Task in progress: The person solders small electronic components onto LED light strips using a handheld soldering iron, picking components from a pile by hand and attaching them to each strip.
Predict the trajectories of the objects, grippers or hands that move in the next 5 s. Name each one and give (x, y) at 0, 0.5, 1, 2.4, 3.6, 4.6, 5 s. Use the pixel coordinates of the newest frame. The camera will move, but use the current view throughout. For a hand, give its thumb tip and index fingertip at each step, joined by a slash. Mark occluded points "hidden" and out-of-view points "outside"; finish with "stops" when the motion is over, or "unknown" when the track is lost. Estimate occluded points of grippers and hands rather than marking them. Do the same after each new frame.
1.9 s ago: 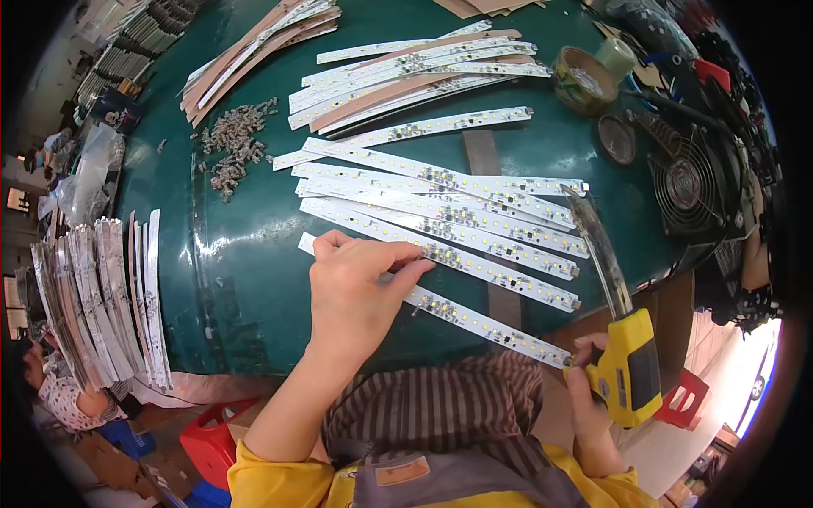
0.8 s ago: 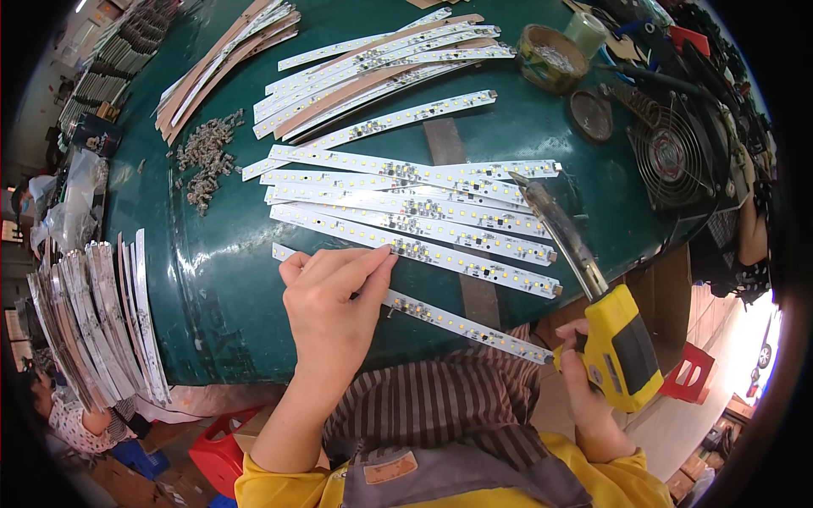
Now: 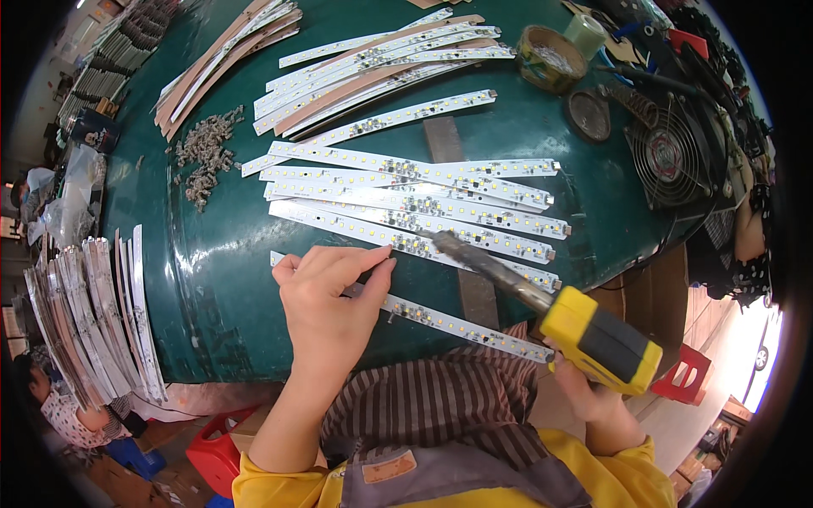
yellow soldering gun: (578, 323) (547, 294) (569, 299) (577, 334) (597, 321) (595, 315) (585, 301)
white LED strip: (410, 244) (410, 244) (410, 244) (391, 272) (354, 292) stops
small electronic component: (391, 254) (395, 252) (395, 253) (335, 291) stops
left hand: (388, 267)/(383, 256) (385, 264)/(381, 256) (387, 265)/(384, 258) (260, 244)/(262, 233) (391, 248)/(380, 232) (385, 235)/(371, 233) (383, 237)/(369, 230)
right hand: (551, 361)/(554, 336) (536, 345)/(539, 309) (554, 349)/(555, 306) (519, 360)/(537, 340) (537, 355)/(558, 329) (541, 349)/(553, 327) (545, 354)/(551, 306)

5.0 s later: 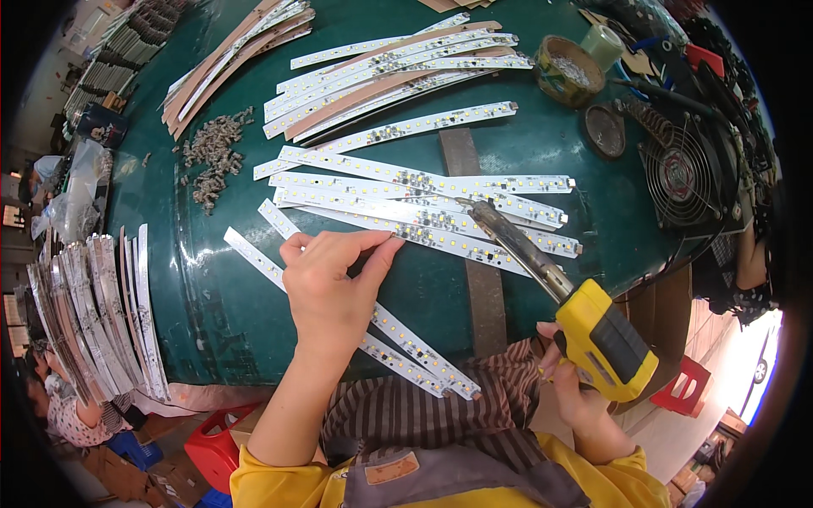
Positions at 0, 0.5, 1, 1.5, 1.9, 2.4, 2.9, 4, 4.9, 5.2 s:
yellow soldering gun: (592, 319) (568, 321) (544, 303) (547, 307) (609, 255) (603, 288) (578, 324) (571, 295) (547, 310) (547, 309)
white LED strip: (415, 234) (415, 234) (415, 234) (415, 234) (415, 234) (417, 253) (402, 271) (396, 283) stops
white LED strip: (433, 218) (433, 218) (433, 218) (433, 218) (433, 218) (433, 218) (433, 218) (443, 245) (430, 253) (430, 253)
small electronic component: (394, 236) (393, 235) (398, 240) (400, 242) (397, 244) (379, 274) (379, 274) (379, 274) hidden hidden
left hand: (394, 247)/(380, 241) (391, 243)/(382, 236) (390, 251)/(383, 248) (391, 251)/(386, 247) (393, 252)/(386, 249) (259, 191)/(246, 185) (239, 171)/(233, 170) (245, 184)/(245, 174) (405, 264)/(399, 251) (401, 263)/(394, 245)
right hand: (550, 369)/(558, 322) (537, 361)/(539, 337) (523, 354)/(527, 327) (526, 361)/(531, 332) (554, 293)/(587, 267) (547, 322)/(580, 294) (513, 363)/(553, 321) (550, 323)/(581, 292) (527, 342)/(561, 303) (529, 341)/(561, 304)

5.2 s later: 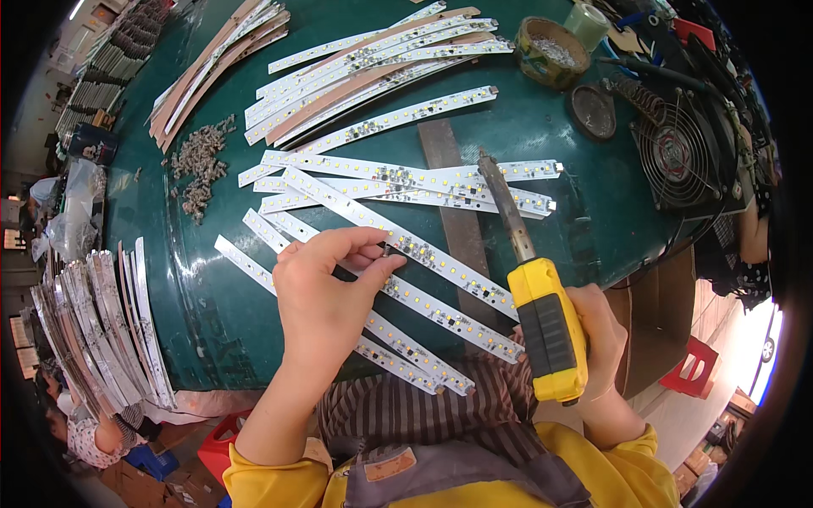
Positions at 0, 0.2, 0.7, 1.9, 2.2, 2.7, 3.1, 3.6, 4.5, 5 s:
yellow soldering gun: (541, 300) (540, 300) (536, 301) (556, 311) (559, 310) (606, 295) (583, 288) (588, 304) (531, 207) (555, 190)
white LED strip: (415, 249) (416, 249) (416, 250) (415, 243) (415, 243) (420, 249) (425, 244) (419, 269) (394, 292) (394, 292)
white LED strip: (396, 175) (396, 175) (396, 175) (396, 175) (396, 175) (396, 175) (396, 175) (396, 175) (405, 206) (419, 203)
white LED strip: (410, 183) (410, 183) (410, 183) (410, 183) (410, 183) (410, 183) (410, 183) (410, 183) (405, 221) (423, 219)
left hand: (388, 260)/(380, 243) (390, 259)/(383, 243) (385, 254)/(383, 245) (391, 262)/(354, 204) (393, 264)/(369, 211) (396, 265)/(378, 217) (397, 268)/(379, 217) (222, 176)/(218, 164) (374, 250)/(375, 227) (397, 257)/(394, 242)
right hand: (524, 333)/(555, 294) (524, 333)/(554, 294) (524, 332)/(552, 294) (536, 365)/(539, 340) (541, 362)/(542, 331) (582, 353)/(568, 303) (536, 336)/(568, 296) (521, 361)/(546, 326) (531, 270)/(551, 214) (541, 251)/(576, 199)

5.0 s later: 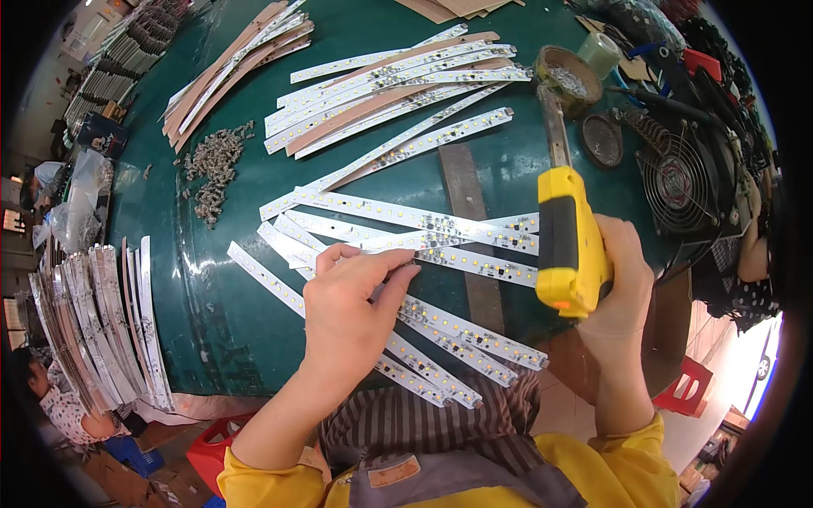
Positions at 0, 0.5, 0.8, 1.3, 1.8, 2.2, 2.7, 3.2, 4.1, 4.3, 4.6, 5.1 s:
yellow soldering gun: (564, 216) (557, 277) (561, 282) (587, 283) (586, 288) (587, 293) (587, 298) (587, 304) (571, 295) (573, 297) (589, 300) (632, 260)
small electronic component: (417, 258) (406, 259) (408, 261) (403, 263) (405, 267) (396, 266) (398, 265) (403, 265) (412, 265) (414, 265) (415, 264) (430, 262)
left hand: (410, 274)/(408, 259) (400, 267)/(392, 261) (402, 272)/(396, 263) (398, 274)/(388, 266) (393, 272)/(395, 265) (394, 278)/(387, 266) (395, 273)/(391, 263) (393, 280)/(408, 271) (405, 281)/(388, 251) (406, 281)/(390, 250) (406, 281)/(389, 248) (414, 285)/(403, 266)
right hand: (547, 273)/(583, 225) (542, 315)/(573, 269) (542, 318)/(576, 275) (554, 322)/(588, 288) (550, 328)/(586, 293) (550, 331)/(588, 299) (551, 336)/(584, 300) (552, 342)/(583, 303) (563, 356)/(570, 300) (566, 352)/(574, 298) (572, 359)/(579, 302) (573, 310)/(606, 273)

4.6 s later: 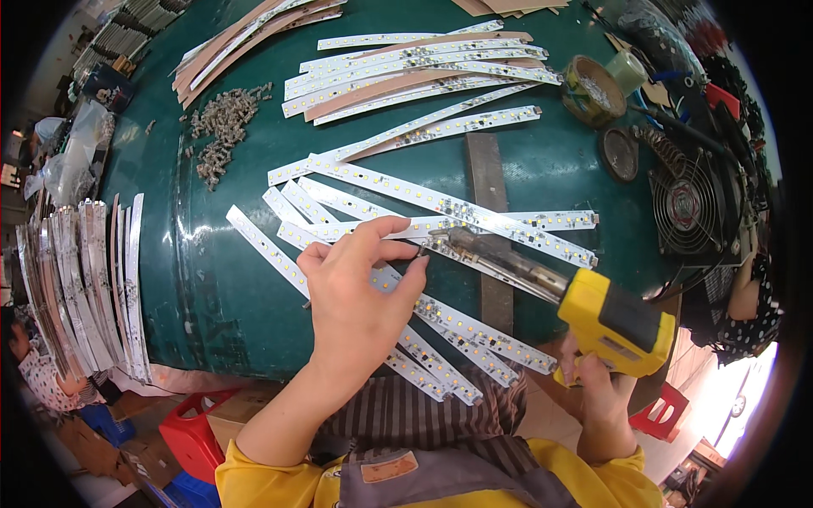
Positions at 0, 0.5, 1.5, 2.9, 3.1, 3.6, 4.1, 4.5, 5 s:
yellow soldering gun: (594, 306) (637, 272) (624, 249) (524, 210) (546, 234) (554, 279) (561, 284) stops
white LED strip: (442, 244) (452, 244) (437, 266) stops
small electronic component: (422, 251) (438, 251) (418, 265) hidden hidden hidden hidden hidden hidden
small electronic component: hidden hidden hidden (441, 265) (446, 249) (437, 241) (428, 239) stops
left hand: (416, 267)/(404, 230) (426, 272)/(418, 250) (236, 159)/(230, 163) (433, 277)/(431, 255) (439, 262)/(439, 248) (429, 256)/(423, 240) (418, 251)/(415, 235) (415, 249)/(412, 234) (422, 246)/(422, 231)
right hand: (574, 363)/(584, 307) (575, 315)/(610, 282) (581, 291)/(613, 264) (555, 253)/(561, 207) (563, 280)/(577, 236) (548, 311)/(579, 269) (551, 318)/(583, 278) (551, 322)/(582, 283) (551, 327)/(585, 285)

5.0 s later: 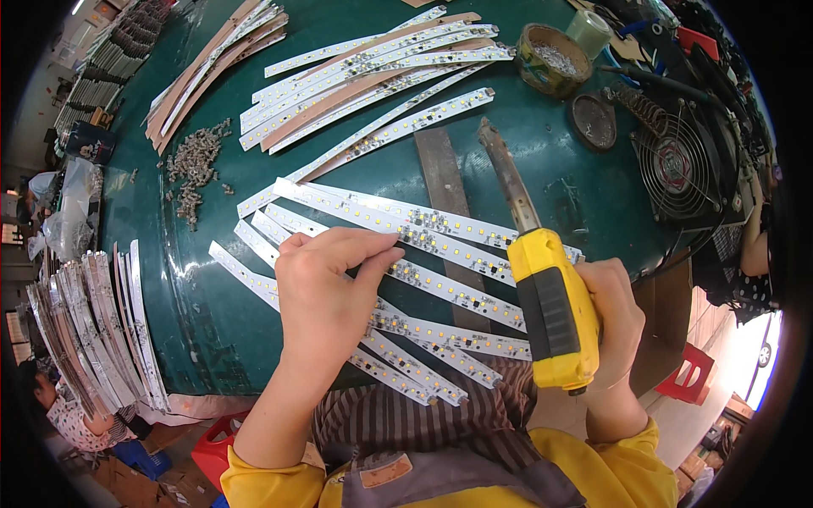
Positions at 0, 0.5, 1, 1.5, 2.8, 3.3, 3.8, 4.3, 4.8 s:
yellow soldering gun: (545, 277) (544, 272) (545, 270) (545, 270) (559, 287) (601, 280) (554, 256) (565, 283) (575, 270)
white LED strip: (415, 236) (415, 236) (415, 236) (415, 236) (415, 236) (415, 236) (405, 234) (408, 254) (407, 256)
small electronic component: (398, 243) (397, 243) (398, 239) (396, 241) (401, 240) (400, 241) (391, 246) (385, 255) (385, 255)
left hand: (390, 254)/(388, 239) (387, 252)/(386, 240) (385, 256)/(390, 244) (387, 254)/(384, 243) (388, 255)/(367, 212) (395, 255)/(370, 213) (386, 258)/(370, 224) (226, 197)/(222, 186) (275, 193)/(278, 173)
right hand: (536, 320)/(567, 272) (537, 315)/(567, 268) (538, 314)/(566, 268) (536, 313)/(565, 268) (547, 344)/(555, 300) (565, 345)/(568, 303) (545, 298)/(566, 262) (537, 332)/(559, 295) (541, 320)/(568, 271)

